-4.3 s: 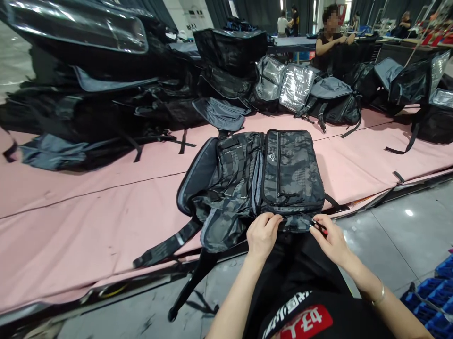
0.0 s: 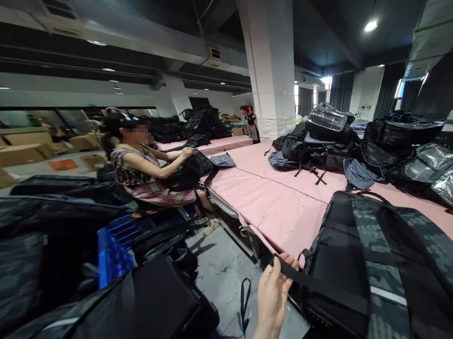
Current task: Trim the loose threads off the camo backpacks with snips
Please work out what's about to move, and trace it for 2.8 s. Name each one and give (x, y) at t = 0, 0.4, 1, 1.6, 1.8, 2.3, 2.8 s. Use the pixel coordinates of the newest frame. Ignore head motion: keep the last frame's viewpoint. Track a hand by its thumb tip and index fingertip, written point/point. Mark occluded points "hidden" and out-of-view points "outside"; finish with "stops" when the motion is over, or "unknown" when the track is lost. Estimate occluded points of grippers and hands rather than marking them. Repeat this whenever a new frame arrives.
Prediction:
camo backpack: (382, 266) (398, 274) (404, 271) (400, 273) (432, 292) (452, 304) (435, 301)
left hand: (280, 258)/(285, 258) (337, 288)/(339, 291) outside (325, 274)/(321, 279) (354, 288)/(354, 285) (276, 281)/(279, 276) (285, 272)/(287, 267)

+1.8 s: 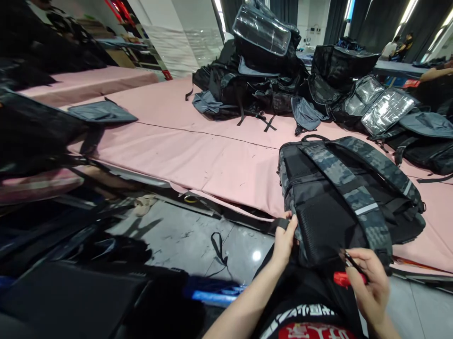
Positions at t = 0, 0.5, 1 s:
camo backpack: (348, 200) (358, 201) (349, 204)
red and black thread snips: (353, 264) (335, 250) (335, 253)
left hand: (295, 217)/(295, 214) (226, 234)/(227, 230) (227, 227)/(231, 221)
right hand: (346, 265)/(345, 254) (330, 254)/(333, 245) (330, 258)/(336, 248)

